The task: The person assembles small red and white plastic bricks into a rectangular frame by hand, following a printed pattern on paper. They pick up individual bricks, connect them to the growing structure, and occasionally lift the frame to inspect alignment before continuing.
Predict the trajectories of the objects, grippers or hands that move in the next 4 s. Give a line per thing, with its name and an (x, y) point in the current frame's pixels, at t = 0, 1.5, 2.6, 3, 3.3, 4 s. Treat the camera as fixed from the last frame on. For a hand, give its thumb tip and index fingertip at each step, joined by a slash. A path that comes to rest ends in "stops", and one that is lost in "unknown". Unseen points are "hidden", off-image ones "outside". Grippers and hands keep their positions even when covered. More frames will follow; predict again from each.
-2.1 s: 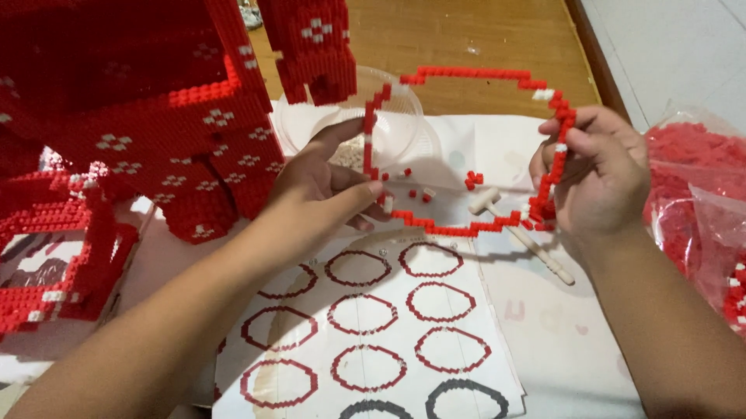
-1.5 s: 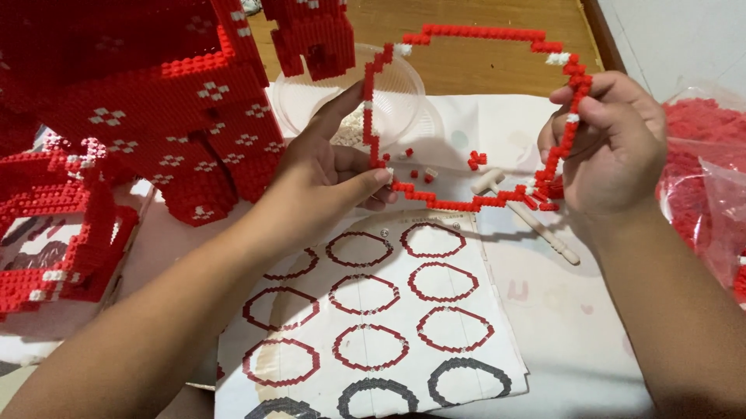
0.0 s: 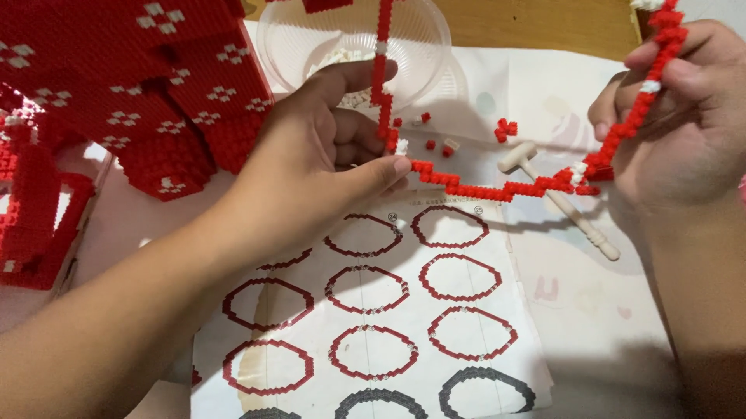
red and white brick ring frame: (519, 72) (509, 94) (498, 104) (501, 110) (502, 111) (496, 112)
left hand: (404, 162)/(393, 83) (407, 157)/(399, 80) (411, 185)/(420, 114) (420, 193)/(426, 111) (423, 193)/(431, 106) (420, 196)/(423, 86)
right hand: (674, 76)/(662, 65) (651, 59)/(644, 109) (646, 72)/(654, 100) (671, 75)/(683, 106) unknown

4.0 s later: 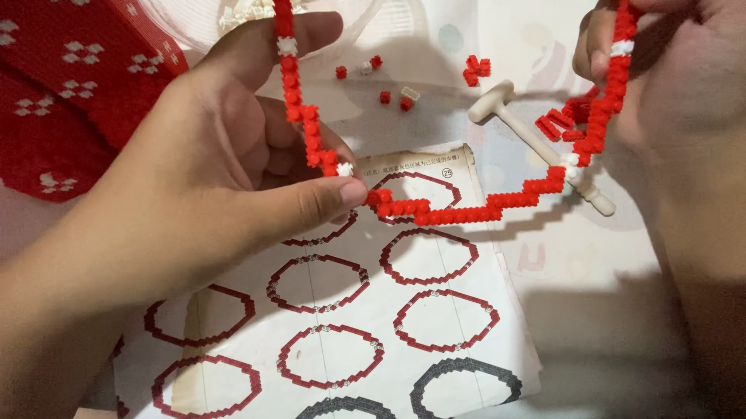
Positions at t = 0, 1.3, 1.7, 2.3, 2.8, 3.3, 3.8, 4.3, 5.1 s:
red and white brick ring frame: (455, 68) (474, 85) (480, 81) (482, 84) (484, 90) (469, 100) (453, 76) (448, 45) (439, 55)
left hand: (365, 192)/(354, 39) (342, 172)/(364, 66) (348, 172)/(372, 71) (357, 177)/(376, 83) (306, 96)/(326, 112) (295, 69)/(310, 53) (280, 43)/(287, 20) (272, 26)/outside (268, 28)/outside

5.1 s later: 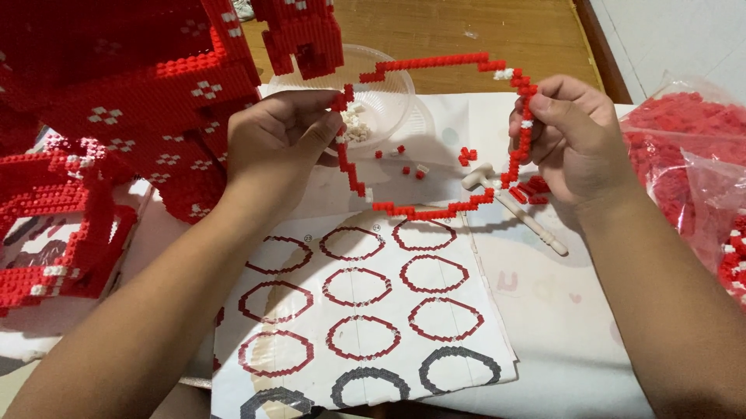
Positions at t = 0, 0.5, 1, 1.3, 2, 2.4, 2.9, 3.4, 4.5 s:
red and white brick ring frame: (434, 135) (438, 134) (437, 136) (437, 138) (431, 149) (432, 151) (432, 151) (437, 151) (450, 141)
left hand: (337, 118)/(337, 100) (342, 120)/(340, 102) (338, 118)/(341, 105) (337, 119)/(341, 103) (333, 122)/(340, 107) (334, 123)/(339, 107) (336, 124)/(341, 109) (337, 122)/(344, 110) (383, 197)/(391, 177)
right hand: (534, 101)/(538, 106) (536, 100)/(538, 104) (536, 100)/(537, 102) (540, 103)/(537, 103) (532, 103)/(528, 102) (533, 102)/(527, 104) (535, 102)/(528, 103) (538, 99)/(533, 100) (552, 91)/(551, 93)

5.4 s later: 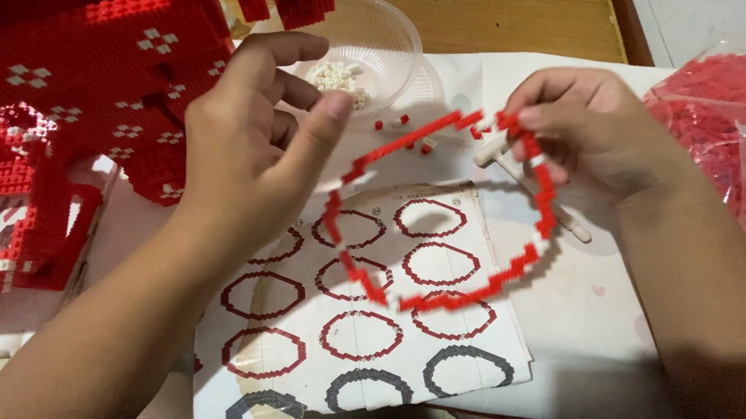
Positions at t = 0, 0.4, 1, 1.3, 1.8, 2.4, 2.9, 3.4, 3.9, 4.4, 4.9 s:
red and white brick ring frame: (439, 213) (354, 249) (360, 239) (337, 235) (330, 236) (328, 234) (328, 232) (329, 232) (330, 236) stops
small long red brick: hidden hidden hidden hidden hidden hidden hidden hidden (482, 164) (464, 303) (476, 302)
left hand: (346, 101)/(327, 59) (414, 240)/(408, 225) (395, 323)/(396, 291) (382, 325)/(400, 273) (382, 326)/(385, 267) (378, 323)/(348, 282) (377, 323)/(353, 282) (381, 327)/(373, 285) (379, 329)/(354, 287) (384, 324)/(348, 288) (382, 331)/(344, 291)
right hand: (518, 121)/(511, 125) (457, 170)/(477, 182) (466, 205)/(476, 220) (471, 188)/(479, 198) (538, 140)/(530, 141) (542, 177)/(544, 181) (550, 177)/(546, 182) (543, 162)/(539, 161) (469, 174)/(483, 155) (473, 310)/(465, 314) (490, 304)/(481, 309)

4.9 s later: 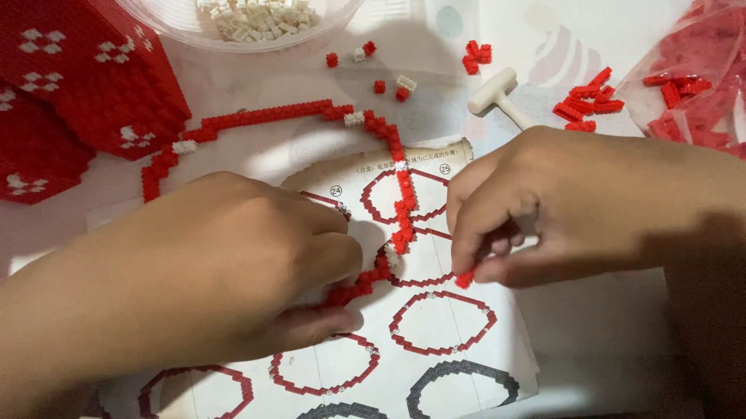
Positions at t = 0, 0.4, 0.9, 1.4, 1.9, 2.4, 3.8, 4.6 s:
small long red brick: (465, 278) (468, 267) (466, 256) (459, 254) (460, 256) (461, 226) (453, 226) (405, 255)
left hand: (350, 321)/(297, 279) (344, 333)/(302, 287) (339, 332)/(371, 266) (339, 333)/(380, 272) (345, 340)/(362, 268) (345, 337)/(360, 267) (341, 337)/(362, 275) (340, 335)/(366, 277)
right hand: (483, 280)/(470, 287) (487, 276)/(495, 267) (491, 278)/(481, 247) (478, 278)/(463, 253) (481, 284)/(466, 254) (490, 238)/(467, 222) (472, 243)/(468, 223) (419, 279)/(410, 248)

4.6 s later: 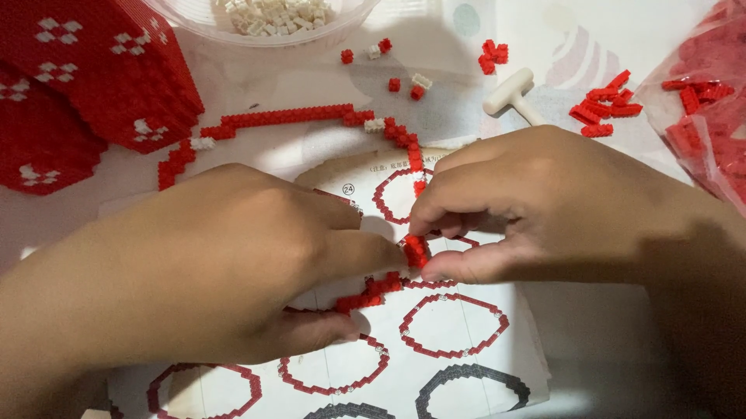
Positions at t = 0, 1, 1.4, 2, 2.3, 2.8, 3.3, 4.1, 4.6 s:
red and white brick ring frame: (291, 215) (293, 215) (292, 213) (291, 215) (292, 225) (287, 221) (290, 222) (288, 230) (291, 232)
left hand: (350, 330)/(378, 273) (355, 328)/(379, 276) (349, 329)/(389, 274) (355, 335)/(363, 270) (351, 341)/(350, 272) (345, 342)/(346, 272) (353, 355)/(327, 291) (372, 359)/(341, 294) (374, 364)/(338, 294)
right hand: (431, 277)/(422, 245) (428, 264)/(427, 246) (427, 262)/(434, 248) (421, 274)/(424, 256) (437, 278)/(417, 247) (422, 270)/(414, 262) (472, 161)/(478, 153) (412, 163)/(469, 180) (403, 165)/(466, 189)

